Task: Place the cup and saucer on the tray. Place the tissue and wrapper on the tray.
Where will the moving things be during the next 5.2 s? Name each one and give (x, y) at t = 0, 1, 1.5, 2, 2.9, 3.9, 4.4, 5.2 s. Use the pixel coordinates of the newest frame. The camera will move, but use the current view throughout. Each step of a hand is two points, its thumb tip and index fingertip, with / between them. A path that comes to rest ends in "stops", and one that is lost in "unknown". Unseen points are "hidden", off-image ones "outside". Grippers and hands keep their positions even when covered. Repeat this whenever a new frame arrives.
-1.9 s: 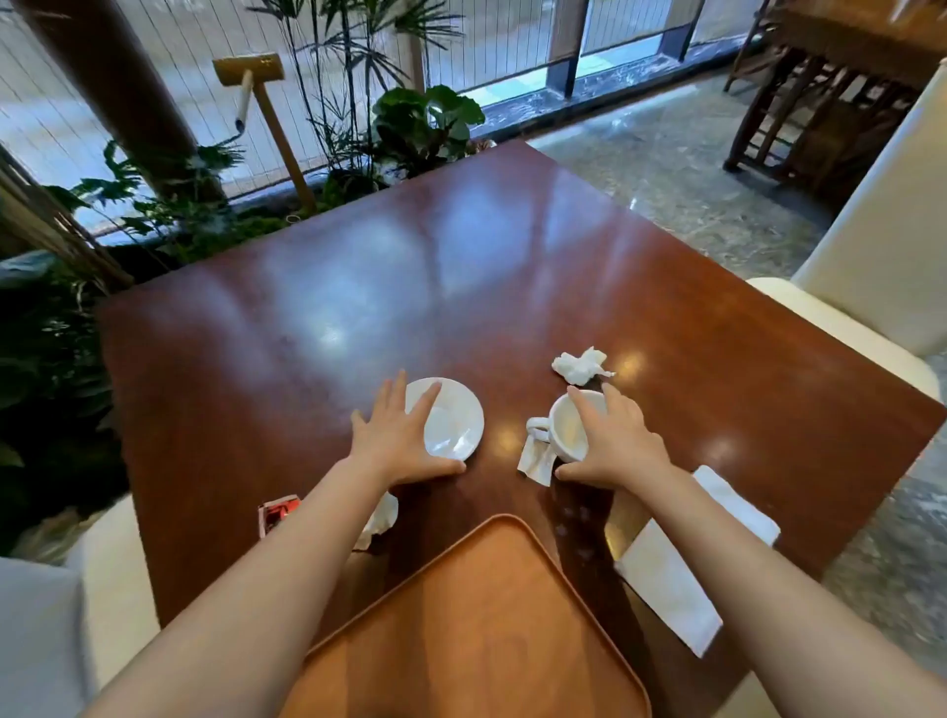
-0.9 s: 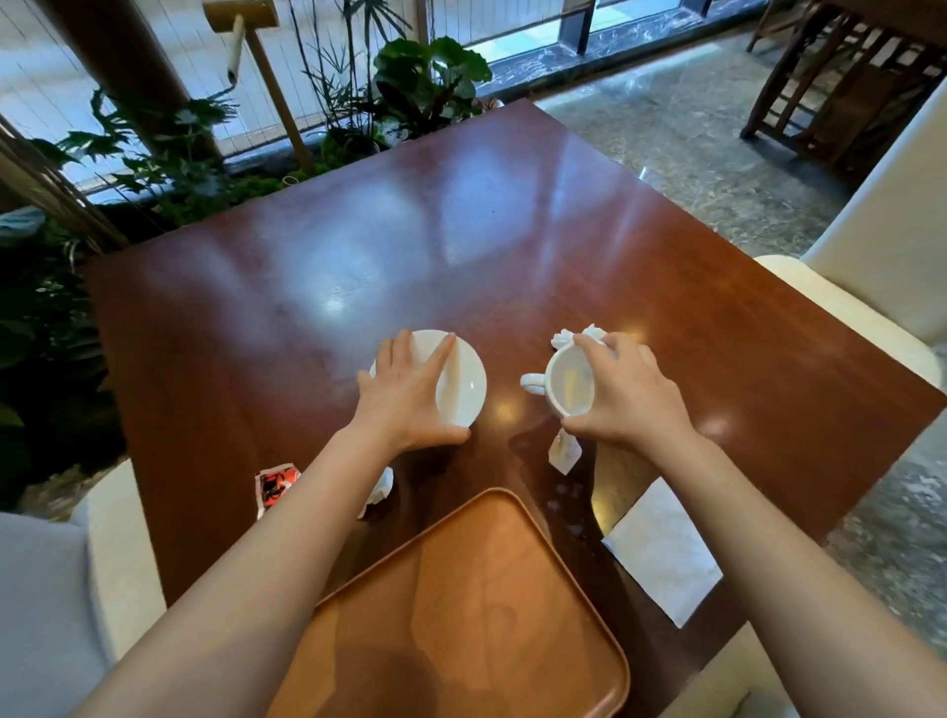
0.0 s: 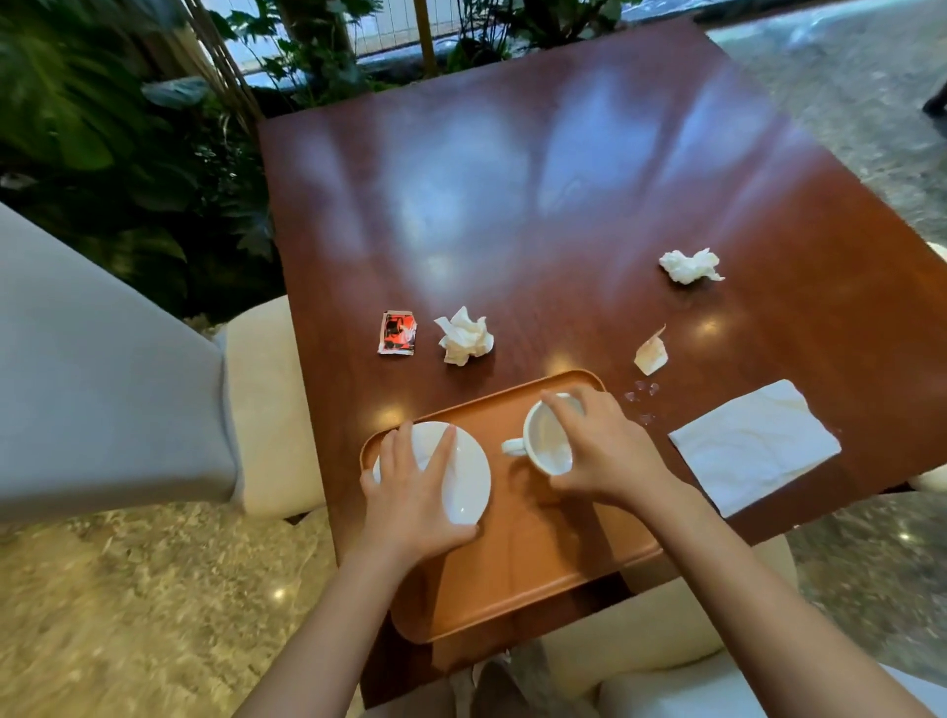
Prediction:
white cup: (559, 434) (537, 421) stops
crumpled white tissue: (465, 336) (465, 336) (465, 336) (465, 336) (466, 352) (513, 507) (558, 503) (544, 501)
crumpled white tissue: (691, 266) (691, 266) (691, 266) (691, 266) (672, 276) (598, 486) (594, 480) (601, 478)
left hand: (480, 520)/(449, 422) (460, 543)/(453, 484) (465, 518)/(456, 472) (470, 381)/(471, 352) (456, 351)/(475, 321) (502, 521)/(512, 502) (551, 530)/(554, 472) (627, 382)/(628, 367)
right hand: (545, 471)/(544, 384) (530, 457)/(538, 369) (526, 453)/(533, 364) (593, 341)/(600, 306) (680, 273)/(671, 270) (591, 500)/(596, 481) (591, 514)/(592, 476) (703, 408)/(701, 377)

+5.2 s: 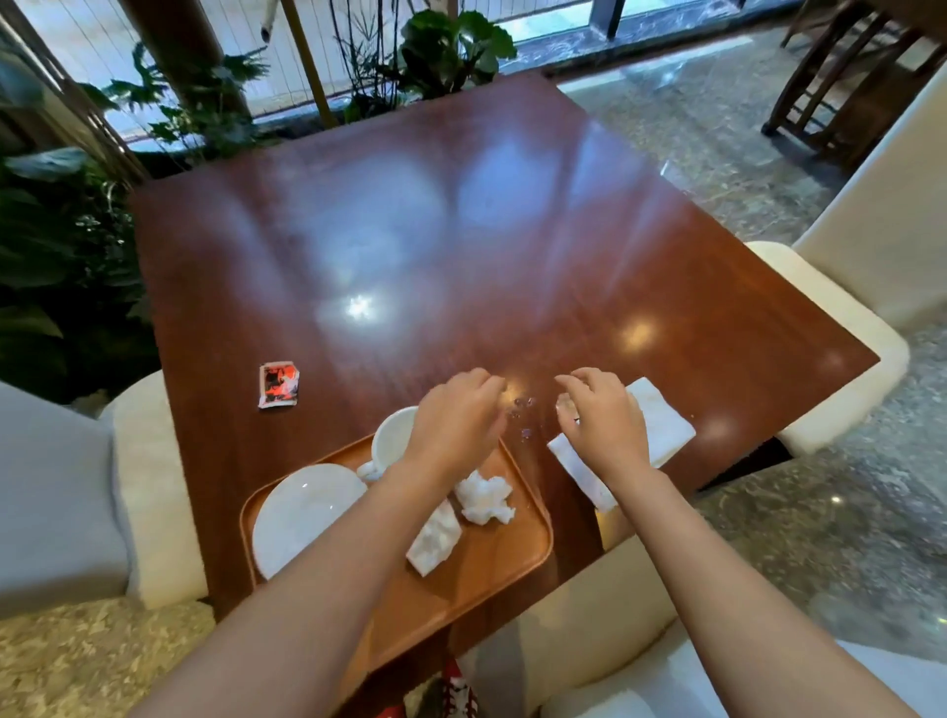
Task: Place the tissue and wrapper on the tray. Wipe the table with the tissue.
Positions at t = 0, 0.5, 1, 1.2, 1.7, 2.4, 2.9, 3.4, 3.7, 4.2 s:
red wrapper packet: (278, 385) (283, 383) (287, 380) (286, 380) (305, 587) (339, 613) (260, 476) stops
used tea bag: (568, 409) (562, 407) (539, 398) (524, 388) (396, 568) (385, 623) (311, 473) stops
left hand: (486, 401)/(488, 387) (315, 405)/(316, 357) (277, 377)/(282, 372) (292, 374)/(291, 377) (307, 585)/(299, 572) (339, 682)/(334, 630) (325, 684)/(333, 675) (290, 588)/(291, 577) (268, 540)/(271, 532) (296, 529)/(289, 498)
right hand: (567, 414)/(561, 386) (565, 396)/(565, 387) (558, 383)/(550, 380) (545, 385)/(541, 378) (415, 560)/(405, 555) (399, 643)/(397, 607) (440, 607)/(437, 607) (406, 524)/(402, 531) (389, 489)/(382, 499) (388, 479)/(381, 464)

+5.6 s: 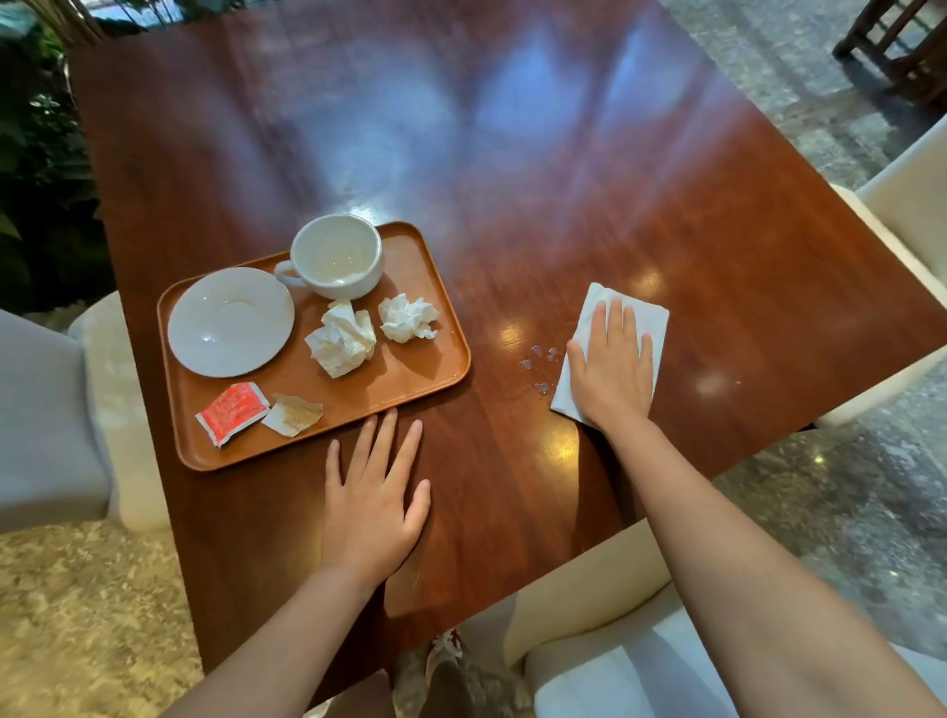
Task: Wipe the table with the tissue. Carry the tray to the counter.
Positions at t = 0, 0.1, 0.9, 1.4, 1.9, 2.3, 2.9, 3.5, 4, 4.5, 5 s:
white paper napkin: (611, 352) (596, 335) (554, 447) (507, 504) (489, 541) (464, 560) (451, 545) (327, 350) (340, 340) (345, 356) (345, 356)
left hand: (421, 478)/(413, 420) (422, 478)/(413, 420) (421, 477)/(412, 421) (417, 476)/(410, 421) (410, 480)/(407, 425) (365, 529)/(362, 467) (325, 563)/(325, 497) (308, 561)/(313, 496) (308, 561)/(313, 494) (239, 484)/(239, 429) (212, 398)/(161, 355)
right hand: (574, 338)/(601, 298) (559, 326)/(574, 286) (532, 435)/(531, 390) (470, 511)/(472, 456) (504, 563)/(479, 514) (471, 589)/(463, 567) (464, 559)/(453, 556) (333, 360)/(333, 350) (310, 394)/(324, 368) (340, 355)/(340, 317) (437, 319)/(445, 284)

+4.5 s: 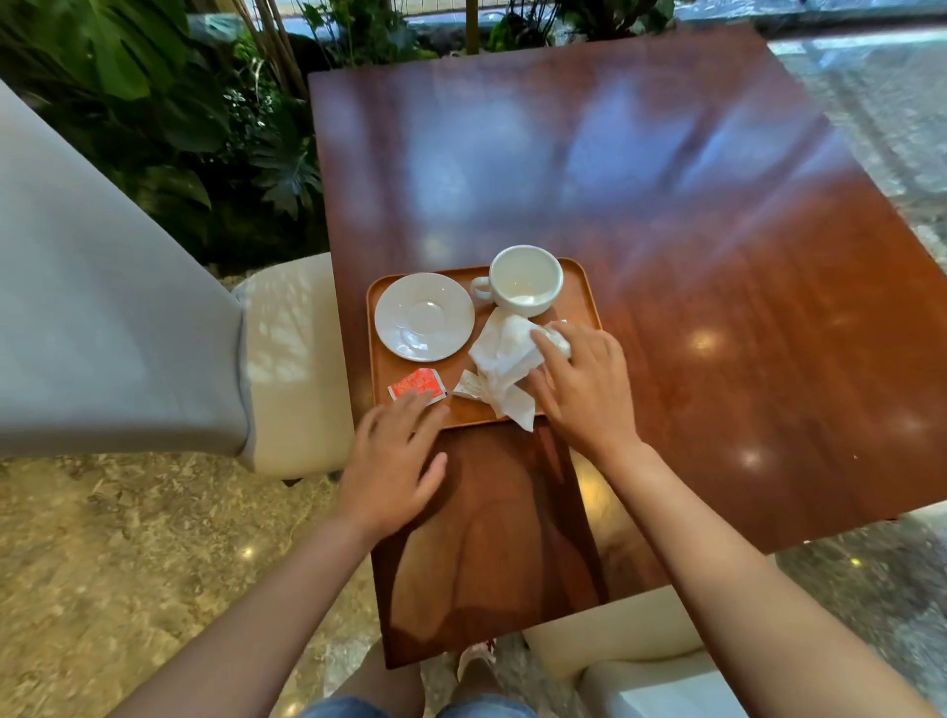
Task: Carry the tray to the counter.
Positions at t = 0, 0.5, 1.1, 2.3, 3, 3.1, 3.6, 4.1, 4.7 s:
orange-brown tray: (487, 346) (487, 346) (490, 344) (417, 341) outside outside outside outside outside
left hand: (440, 451)/(440, 406) (397, 376)/(364, 333) (365, 353)/(367, 349) (268, 365)/(267, 357) outside outside outside outside unknown
right hand: (537, 364)/(540, 333) (591, 347)/(602, 319) (602, 328)/(598, 325) (557, 300)/(551, 289) (214, 371)/(195, 357) (128, 408)/(113, 396) outside outside outside

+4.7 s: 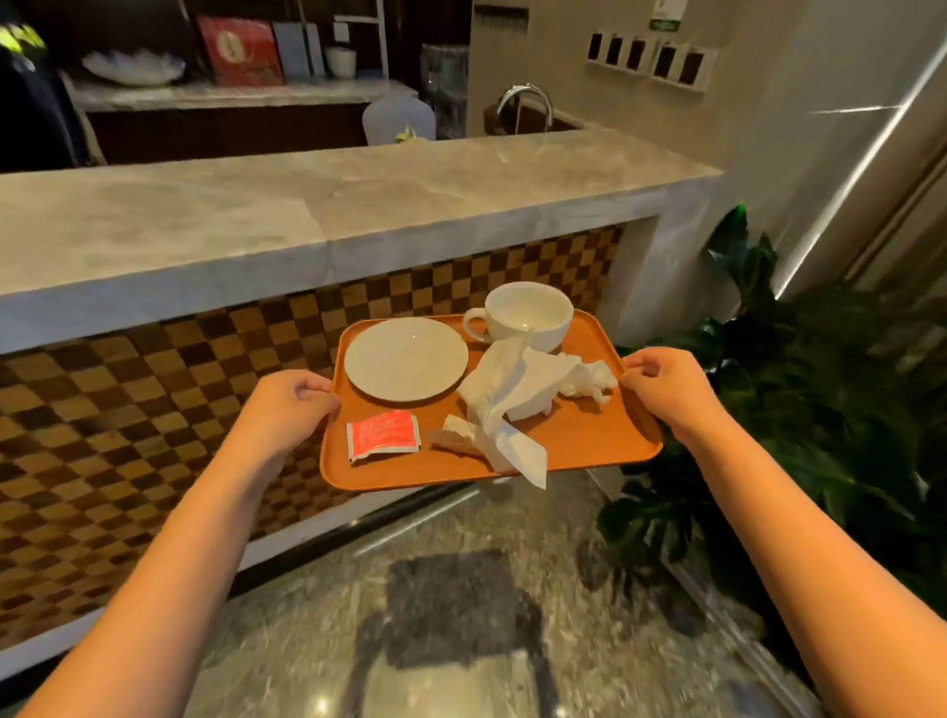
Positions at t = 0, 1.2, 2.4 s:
orange-brown tray: (485, 400) (490, 172) (489, 177)
left hand: (341, 388)/(351, 393) (413, 164)/(421, 162) (426, 167)/(420, 170)
right hand: (622, 365)/(609, 363) (559, 168)/(552, 165) (550, 166)/(546, 169)

